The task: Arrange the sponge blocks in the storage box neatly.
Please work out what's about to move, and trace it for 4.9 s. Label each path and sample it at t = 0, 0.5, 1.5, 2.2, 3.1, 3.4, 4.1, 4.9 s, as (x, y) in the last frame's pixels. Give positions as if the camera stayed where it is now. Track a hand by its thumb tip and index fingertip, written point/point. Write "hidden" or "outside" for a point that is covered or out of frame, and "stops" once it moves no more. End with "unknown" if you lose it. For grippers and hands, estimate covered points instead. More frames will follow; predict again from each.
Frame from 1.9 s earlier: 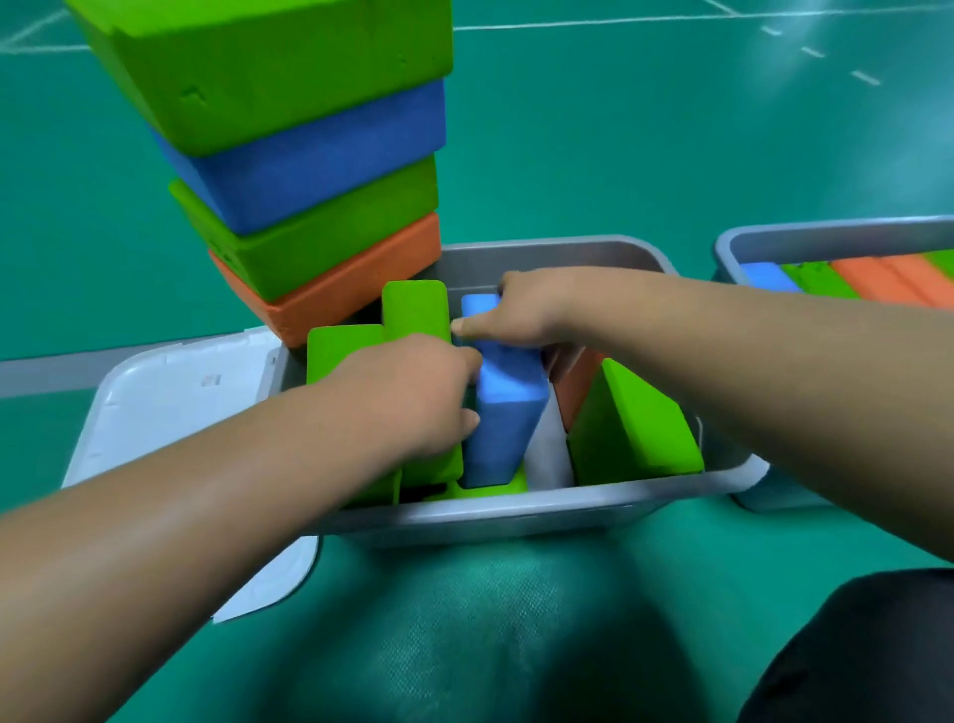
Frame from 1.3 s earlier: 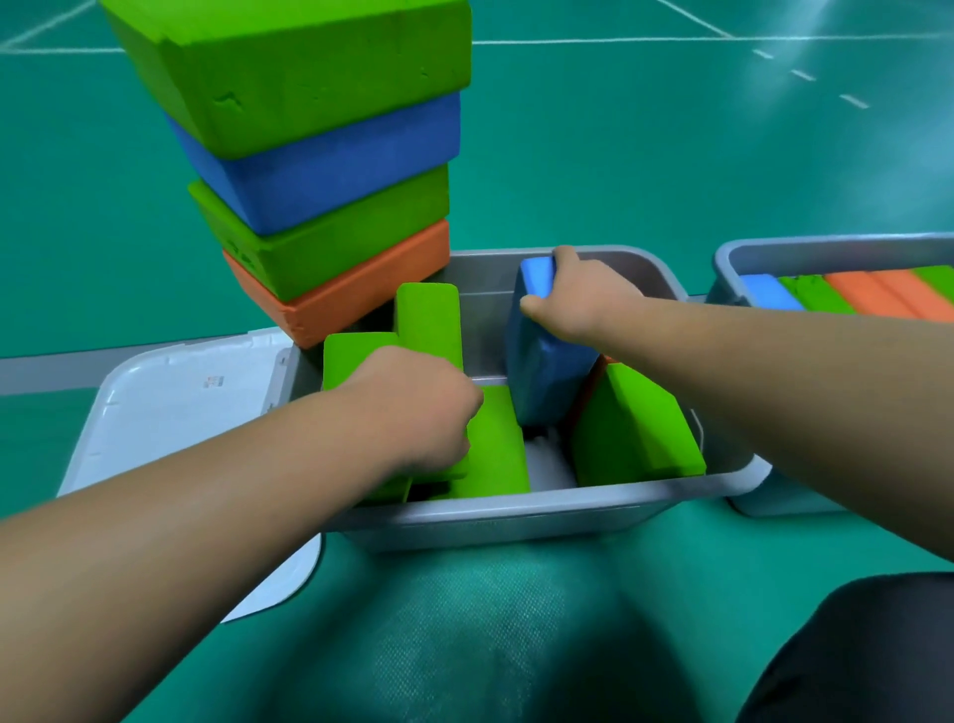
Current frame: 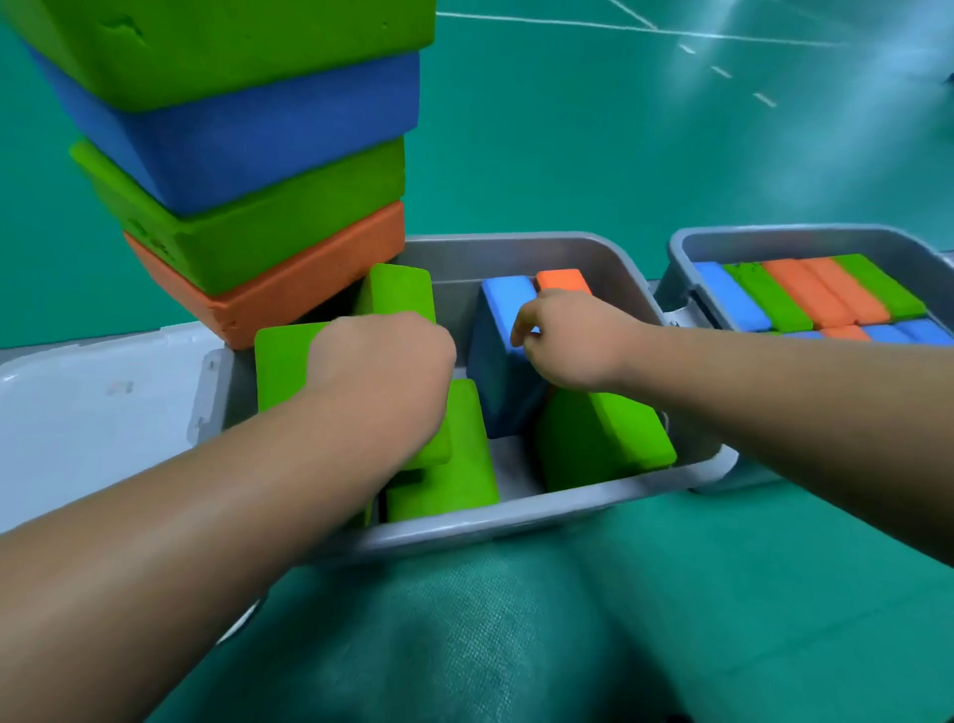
green sponge block: (405, 335) (396, 372) (486, 324) (597, 347) (574, 417) (558, 428) (556, 440) (556, 440)
green sponge block: (455, 462) (455, 462) (455, 462) (455, 462) (455, 462) (455, 462) (455, 462) (432, 449)
green sponge block: (289, 373) (289, 373) (289, 373) (289, 373) (289, 373) (289, 373) (289, 373) (340, 443)
left hand: (403, 367)/(408, 363) (367, 392)/(357, 386) (415, 333)/(388, 348) (533, 398)/(523, 395) (571, 376)/(556, 374) (563, 404)/(532, 397) (430, 369)/(410, 363) (301, 504)/(325, 354)
right hand: (542, 339)/(531, 352) (400, 318)/(430, 273) (508, 233)/(535, 258) (605, 208)/(607, 242) (585, 374)/(593, 351) (557, 384)/(598, 376) (443, 339)/(465, 341) (406, 434)/(426, 385)

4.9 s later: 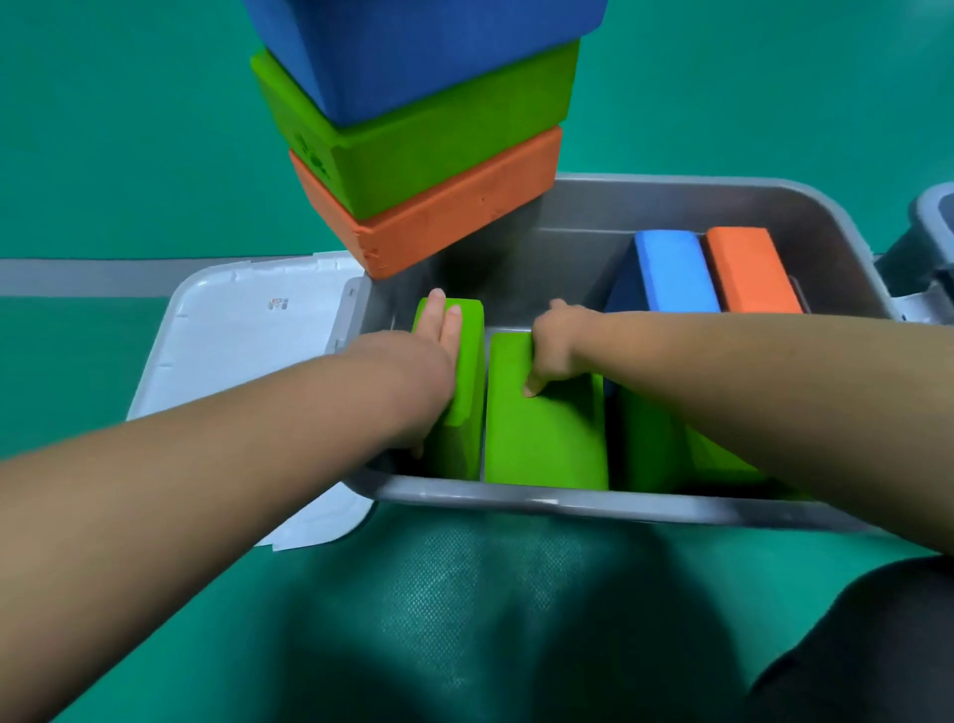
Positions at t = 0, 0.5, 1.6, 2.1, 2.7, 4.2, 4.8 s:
green sponge block: (546, 414) (549, 399) (654, 384) (654, 403) (636, 421) (621, 412) (621, 412)
green sponge block: (456, 391) (456, 389) (464, 408) (464, 408) (464, 408) (706, 173) (646, 242)
left hand: (411, 442)/(453, 296) (464, 436)/(446, 292) (649, 392)/(619, 382) (637, 408)/(628, 411) (608, 366)/(546, 368) (662, 247)/(654, 131) (633, 304)/(602, 235)
right hand: (519, 392)/(547, 344) (515, 351)/(544, 287) (590, 296)/(646, 240) (639, 328)/(634, 306) (630, 367)/(633, 346) (754, 57)/outside (638, 182)/(666, 139)

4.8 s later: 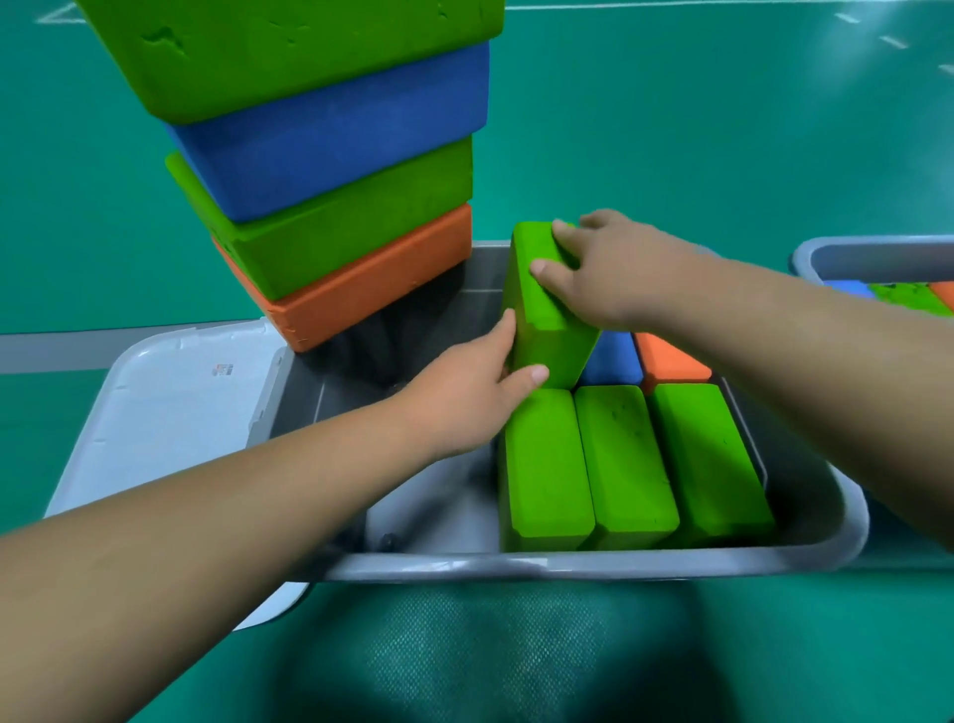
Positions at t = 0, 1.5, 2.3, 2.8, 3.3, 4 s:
green sponge block: (549, 306) (529, 326) stops
green sponge block: (298, 48) outside (766, 197) (752, 219) stops
blue sponge block: (335, 134) (345, 130) (737, 329) (794, 320) stops
green sponge block: (335, 221) (335, 221) (335, 221) (335, 221) (300, 145) (489, 14)
left hand: (541, 363)/(513, 299) (215, 177)/(125, 76) (631, 365)/(601, 315) (538, 288)/(557, 263) (279, 221)/(154, 191) (423, 189)/(367, 140)
right hand: (535, 253)/(563, 212) (469, 73)/outside (908, 152)/(864, 202) (761, 64)/(771, 72) (448, 156)/(489, 121) outside/(679, 13)

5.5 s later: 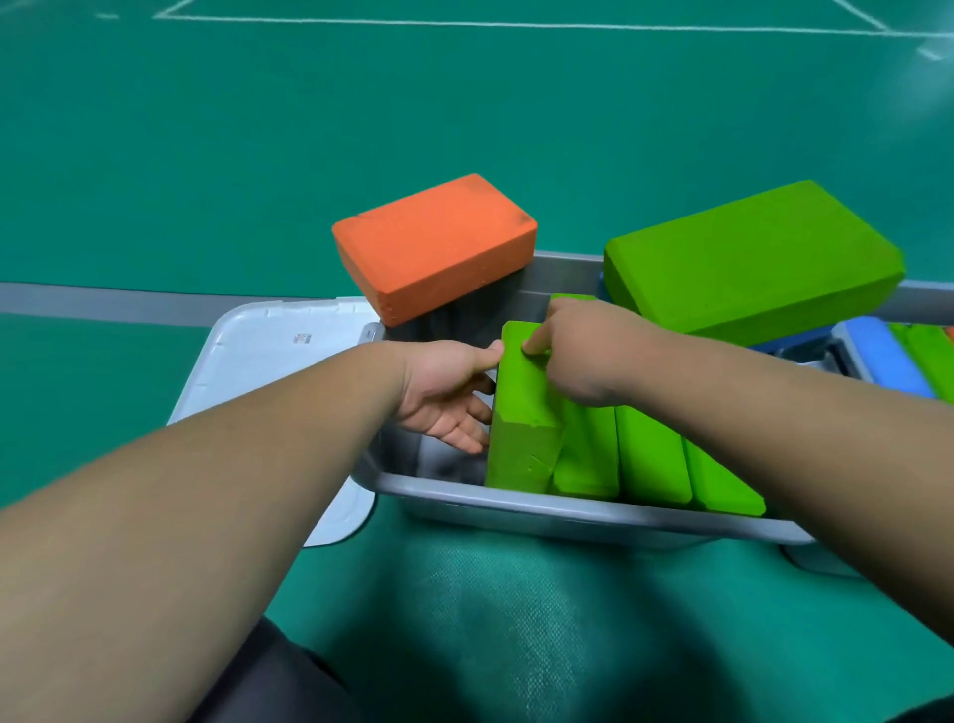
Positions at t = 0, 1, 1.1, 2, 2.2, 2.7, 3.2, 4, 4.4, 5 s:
green sponge block: (526, 405) (520, 433) stops
orange sponge block: (435, 246) (435, 246) (435, 246) (442, 234) (440, 234) (511, 171) (532, 258) (520, 321) (517, 324) (522, 349)
left hand: (508, 343)/(502, 396) (511, 440)/(485, 450) (513, 435)/(487, 441) (425, 312)/(416, 256) (396, 313)/(386, 237) (486, 282)/(439, 226) (506, 319)/(488, 330) (516, 397)/(502, 399) (517, 396)/(504, 395) (595, 288)/(574, 313)
right hand: (565, 348)/(540, 343) (541, 379)/(531, 380) (535, 378)/(531, 378) (533, 280)/(538, 291) (537, 272)/(545, 281) (539, 133)/(601, 122) (519, 236)/(562, 205) (549, 358)/(515, 326) (551, 371)/(508, 336) (673, 211)/(683, 202)

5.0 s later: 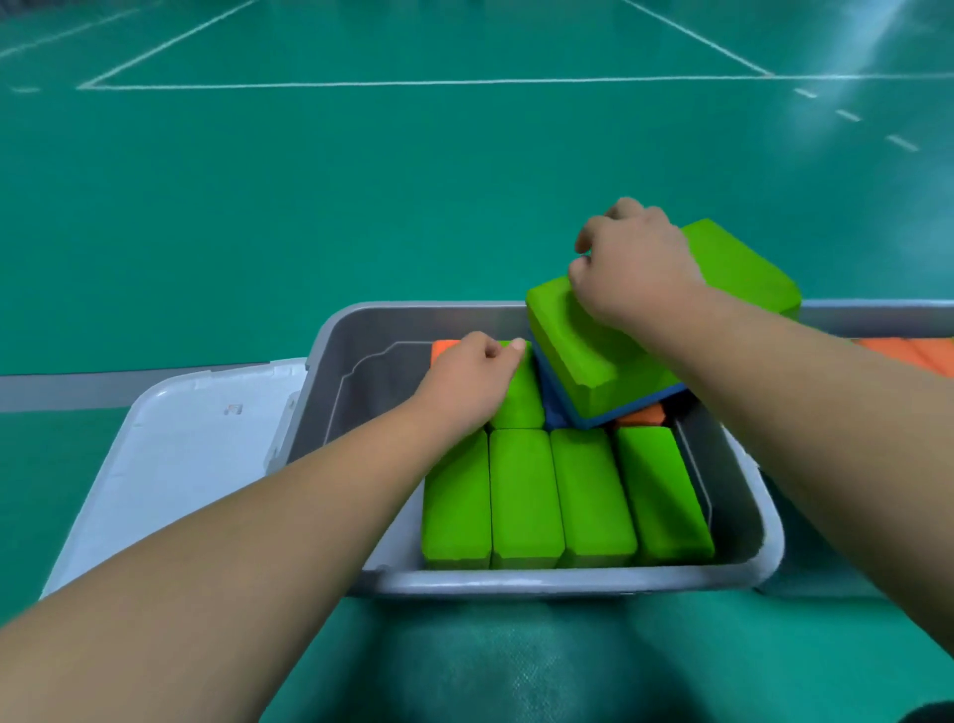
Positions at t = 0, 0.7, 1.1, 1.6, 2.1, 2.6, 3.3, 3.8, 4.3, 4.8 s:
green sponge block: (656, 321) (525, 305) (428, 342) (399, 342) (399, 386) (406, 411) (395, 374) stops
blue sponge block: (611, 410) (611, 410) (611, 410) (611, 410) (611, 410) (611, 410) (611, 410) (640, 352) (519, 379) (399, 480)
left hand: (519, 339)/(503, 365) (447, 306)/(453, 348) (371, 362)/(365, 374) (380, 394)/(383, 393) (372, 340)/(407, 365) (394, 385)/(407, 397) (431, 371)/(415, 356) (574, 363)/(527, 360) (408, 310)/(378, 341) (358, 458)/(359, 479)
right hand: (582, 260)/(593, 249) (577, 240)/(602, 233) (441, 285)/(460, 239) (417, 321)/(403, 296) (394, 367)/(394, 331) (430, 412)/(393, 380) (482, 329)/(471, 332) (656, 291)/(710, 282) (545, 287)/(574, 312) (405, 337)/(445, 357)

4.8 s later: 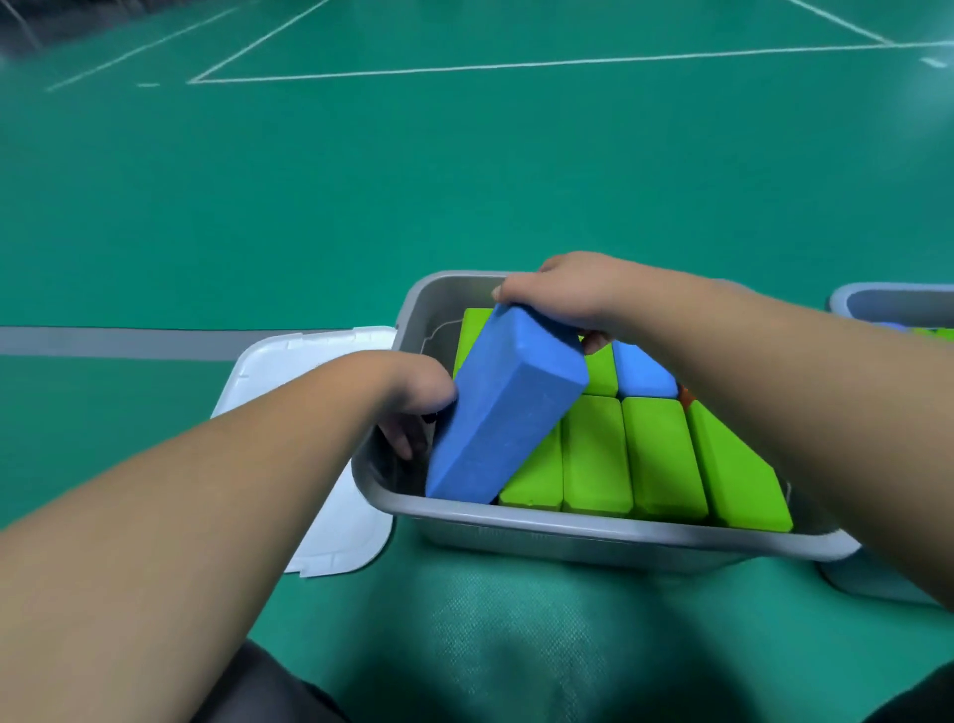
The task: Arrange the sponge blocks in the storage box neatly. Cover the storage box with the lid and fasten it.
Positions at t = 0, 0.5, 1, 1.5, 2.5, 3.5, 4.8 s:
blue sponge block: (504, 402) (468, 417) (469, 437) (470, 445) (460, 450) stops
white plastic box lid: (313, 455) (313, 455) (313, 455) (313, 455) (313, 455) (234, 437) (622, 245)
left hand: (443, 406)/(442, 427) (457, 347)/(468, 418) (457, 427)/(456, 441) (472, 431)/(440, 443) (358, 345)/(354, 358) (232, 540)/(236, 528) (395, 198)/(409, 227)
right hand: (498, 293)/(531, 316) (466, 329)/(494, 354) (461, 371)/(497, 341) (466, 386)/(486, 336) (417, 367)/(427, 353) (259, 517)/(271, 486) (511, 217)/(544, 195)

